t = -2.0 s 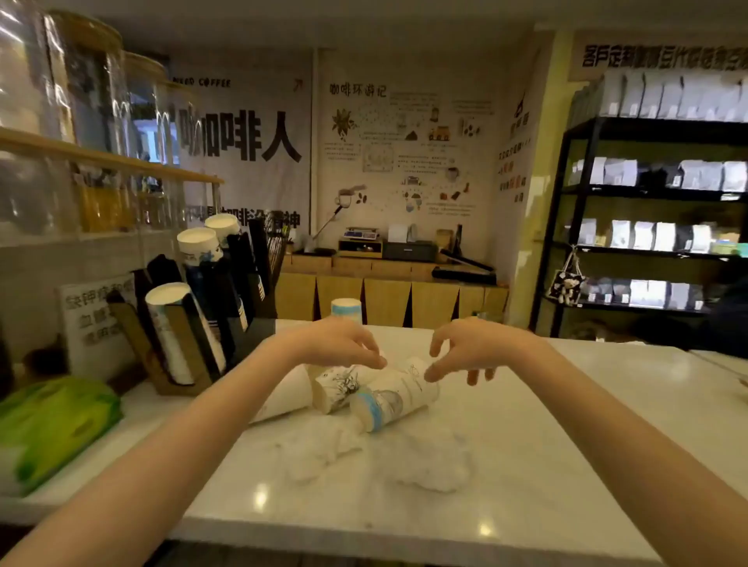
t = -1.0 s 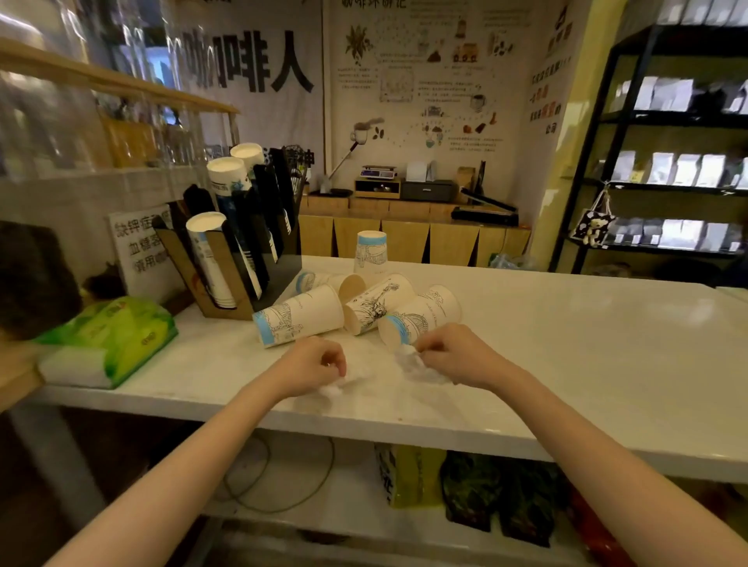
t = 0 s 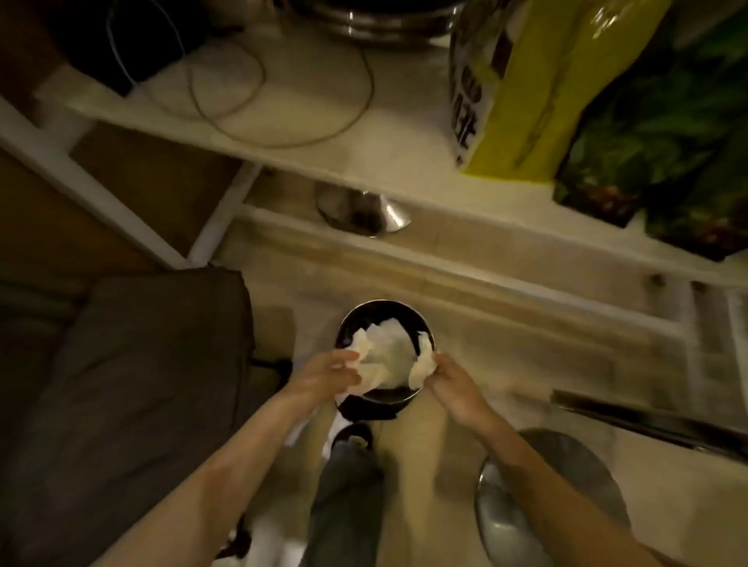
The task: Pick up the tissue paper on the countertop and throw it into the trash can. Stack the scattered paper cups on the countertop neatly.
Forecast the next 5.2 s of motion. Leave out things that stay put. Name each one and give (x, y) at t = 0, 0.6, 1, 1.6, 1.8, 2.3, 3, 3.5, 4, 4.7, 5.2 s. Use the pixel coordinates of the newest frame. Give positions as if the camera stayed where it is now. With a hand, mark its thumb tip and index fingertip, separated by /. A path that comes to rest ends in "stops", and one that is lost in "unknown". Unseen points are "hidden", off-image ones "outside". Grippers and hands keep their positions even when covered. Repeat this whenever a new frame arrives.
crumpled white tissue: (363, 365) (370, 349) (391, 376) (391, 376) hidden hidden hidden hidden hidden hidden hidden
crumpled white tissue: (422, 362) (399, 352) (420, 378) (420, 378) hidden hidden hidden hidden hidden hidden hidden
left hand: (362, 392)/(360, 360) (370, 362)/(370, 351) (420, 317)/(416, 298) unknown
right hand: (421, 380)/(414, 365) (404, 368)/(409, 351) (451, 313)/(446, 283) unknown

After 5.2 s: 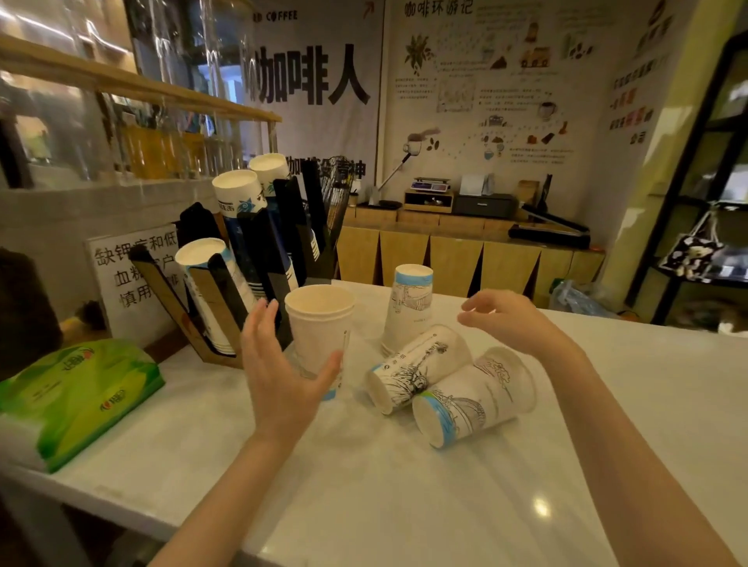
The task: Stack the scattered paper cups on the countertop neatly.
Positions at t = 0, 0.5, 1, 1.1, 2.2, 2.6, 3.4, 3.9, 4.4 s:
white paper cup with blue band: (320, 347) (320, 347) (320, 347) (320, 347) (327, 352) (328, 352) (333, 322) (388, 223) (419, 249)
white paper cup with black drawing: (418, 368) (430, 364) (427, 321) (418, 279) (323, 293) hidden hidden hidden hidden
white paper cup with blue-green band: (475, 399) (476, 402) (503, 378) (498, 366) (374, 220) (322, 284) hidden hidden hidden
left hand: (338, 344)/(273, 298) (447, 354)/(426, 321) (441, 348)/(414, 290) (437, 308)/(407, 246) (343, 309)/(293, 270) (343, 309)/(296, 267) (346, 354)/(297, 306) (384, 223)/(351, 161) (427, 234)/(405, 196)
right hand: (455, 312)/(458, 305) (485, 357)/(487, 352) (497, 338)/(483, 308) (496, 332)/(485, 307) (407, 217)/(417, 180) (323, 302)/(311, 297) (357, 286)/(359, 274) (424, 251)/(423, 235) (444, 273)/(426, 280)

